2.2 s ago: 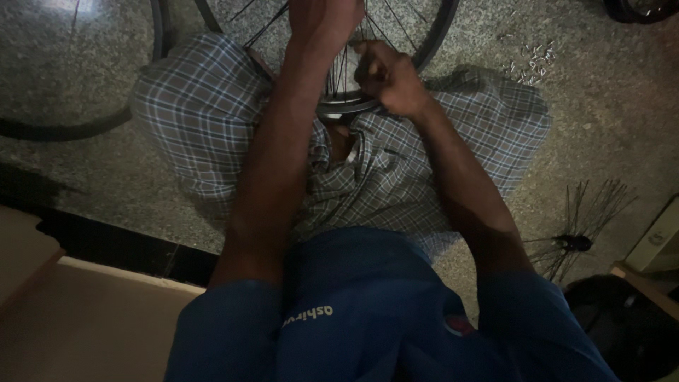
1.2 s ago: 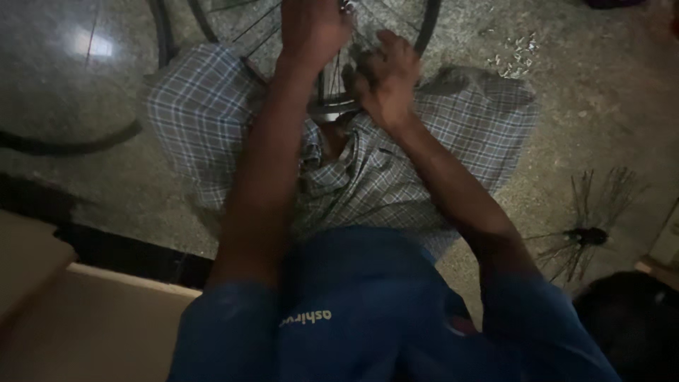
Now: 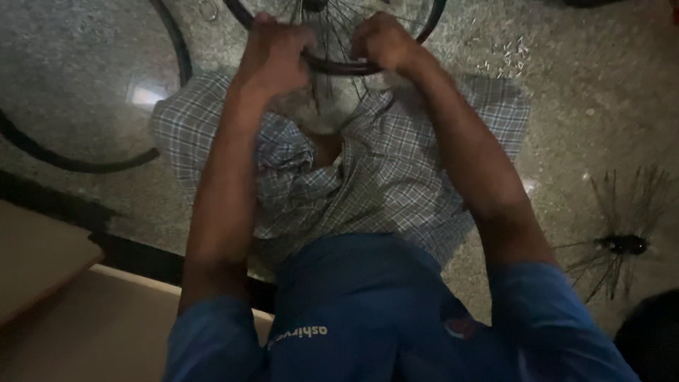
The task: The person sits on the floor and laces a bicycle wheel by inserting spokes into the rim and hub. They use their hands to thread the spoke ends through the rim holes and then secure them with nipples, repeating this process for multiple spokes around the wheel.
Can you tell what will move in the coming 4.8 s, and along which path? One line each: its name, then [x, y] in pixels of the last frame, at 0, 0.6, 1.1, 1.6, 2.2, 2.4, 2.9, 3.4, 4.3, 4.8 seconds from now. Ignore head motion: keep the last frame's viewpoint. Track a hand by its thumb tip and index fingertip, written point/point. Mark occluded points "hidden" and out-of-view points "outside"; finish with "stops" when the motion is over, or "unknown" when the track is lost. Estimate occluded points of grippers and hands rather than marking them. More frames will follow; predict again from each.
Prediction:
partly laced black bicycle wheel: [327, 13] [324, 16] [327, 20] [320, 24] [327, 25] [326, 26] [323, 32] [319, 31] stops
left hand: [300, 61]/[307, 54] [291, 29]/[307, 10] unknown
right hand: [358, 51]/[356, 53] [355, 20]/[360, 27] [353, 19]/[361, 26] [351, 24]/[358, 35] [349, 21]/[351, 32] [342, 17]/[346, 28] [337, 18]/[341, 34] [327, 36]/[326, 42] [313, 40]/[314, 43] [318, 38]/[322, 45]

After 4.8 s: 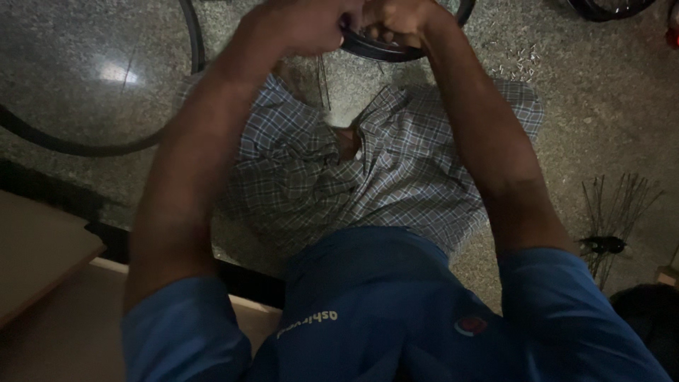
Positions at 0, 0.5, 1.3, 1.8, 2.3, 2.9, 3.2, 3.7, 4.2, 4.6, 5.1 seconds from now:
partly laced black bicycle wheel: [359, 13] outside outside outside outside outside outside outside stops
left hand: [336, 35]/[352, 27] [349, 68]/[370, 46] [374, 25]/[370, 29] [362, 30]/[363, 33] [361, 24]/[366, 24] [370, 24]/[373, 28] [373, 29]/[378, 34] [359, 28]/[357, 28] [358, 23]/[358, 18] [366, 25]/[357, 22] [360, 20]/[358, 16]
right hand: [357, 19]/[359, 27] [381, 45]/[373, 40] [380, 52]/[381, 45] [440, 32]/[457, 19] [425, 30]/[423, 36] [423, 32]/[420, 41] [419, 35]/[418, 32] [416, 32]/[413, 30] [419, 32]/[417, 31] [417, 32]/[414, 29] [419, 28]/[413, 45]

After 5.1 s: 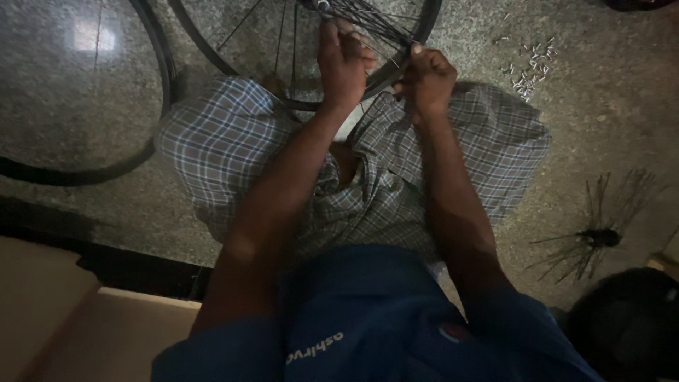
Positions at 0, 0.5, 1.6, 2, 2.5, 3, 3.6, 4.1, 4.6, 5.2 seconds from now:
partly laced black bicycle wheel: [308, 11] [309, 10] outside outside outside outside outside outside outside outside
handful of silver spoke nipples: [530, 68] [530, 68] [543, 68] [552, 65] [564, 62] [564, 62] [565, 50] [550, 62] [569, 94] [612, 99]
left hand: [353, 37]/[351, 33] [363, 38]/[363, 34] [383, 38]/[390, 23] [382, 44]/[385, 26] [387, 36]/[392, 23] [390, 33]/[395, 29] [385, 34]/[383, 29] [382, 34]/[382, 40] [383, 44]/[382, 44] [382, 67]/[378, 67]
right hand: [418, 46]/[411, 62] [416, 56]/[408, 57] [521, 91]/[559, 51] [548, 60]/[559, 49] [565, 86]/[575, 84] [543, 142]/[545, 139] [539, 83]/[552, 58] [546, 71]/[550, 67] [582, 89]/[577, 88] [628, 90]/[634, 83]

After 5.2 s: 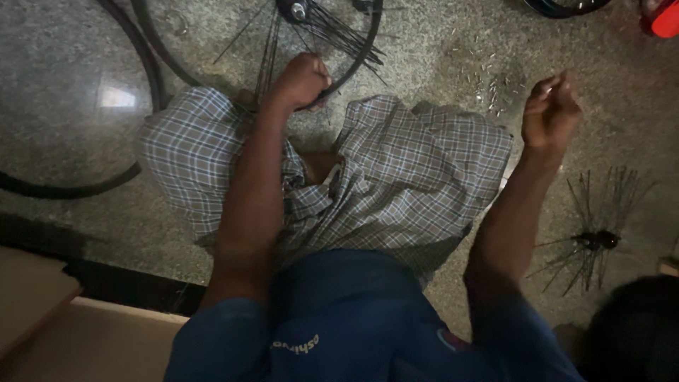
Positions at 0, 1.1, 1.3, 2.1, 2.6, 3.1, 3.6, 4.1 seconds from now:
partly laced black bicycle wheel: [274, 13] [268, 54] [266, 54] [267, 52] [265, 48] [263, 51] [264, 46] [259, 33]
handful of silver spoke nipples: [548, 92] [342, 134] [342, 135] [337, 131] [337, 134] [336, 129] [338, 133] [374, 110]
left hand: [329, 82]/[326, 82] [337, 71]/[329, 75] [334, 72]/[330, 75] [334, 74]/[329, 76] [334, 70]/[328, 73] [332, 70]/[329, 73] [333, 72]/[329, 73] [306, 75]/[304, 69]
right hand: [558, 81]/[562, 74] [345, 123]/[348, 116] [346, 124]/[349, 117] [348, 113]/[339, 114] [345, 113]/[340, 111] [347, 111]/[338, 111] [345, 114]/[341, 111] [375, 104]/[375, 101]

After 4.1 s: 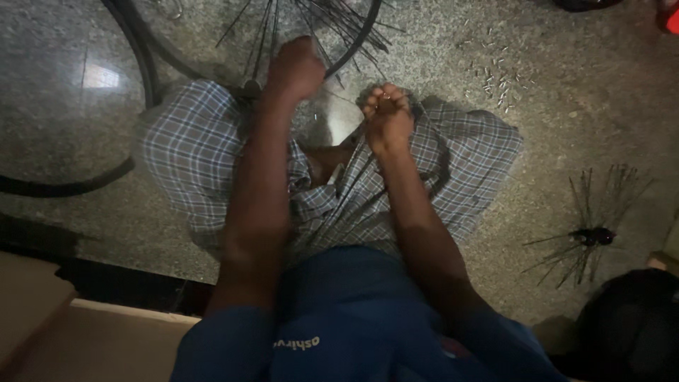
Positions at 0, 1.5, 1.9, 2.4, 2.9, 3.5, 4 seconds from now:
partly laced black bicycle wheel: [265, 11] [284, 6] [284, 9] [285, 9] [286, 7] outside outside
left hand: [316, 60]/[313, 53] [364, 70]/[355, 59] [363, 74]/[353, 61] [362, 78]/[356, 61] [360, 80]/[356, 59] [369, 96]/[352, 68] [345, 99]/[339, 96]
right hand: [387, 93]/[388, 91] [383, 83]/[384, 77] [384, 75]/[380, 69] [387, 73]/[380, 72] [384, 80]/[388, 67] [403, 78]/[403, 83] [342, 43]/[352, 25]

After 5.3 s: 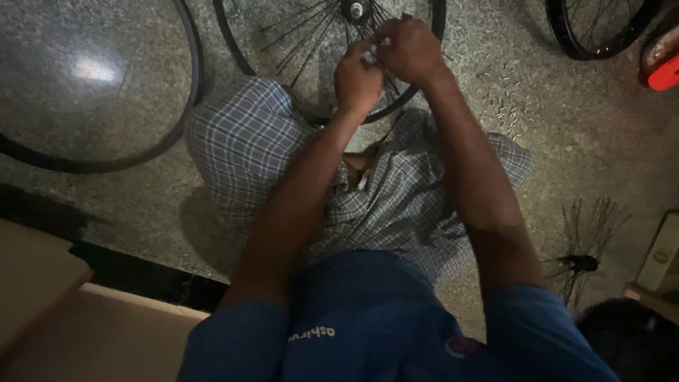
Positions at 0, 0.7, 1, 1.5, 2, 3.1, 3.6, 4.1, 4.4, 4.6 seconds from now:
partly laced black bicycle wheel: [339, 16] [338, 18] [338, 19] [335, 14] [337, 1] stops
left hand: [376, 59]/[373, 43] [378, 58]/[381, 64] [373, 61]/[372, 65] [368, 51]/[366, 48] [370, 54]/[366, 44] [370, 52]/[372, 49] [367, 48]/[365, 50] stops
right hand: [379, 45]/[381, 40] [390, 71]/[392, 63] [387, 69]/[382, 61] [372, 58]/[374, 54] [398, 6]/[400, 9] [391, 2]/outside [373, 31]/[381, 22] [390, 31]/[394, 30] [389, 38]/[397, 37] [413, 14]/[416, 8]

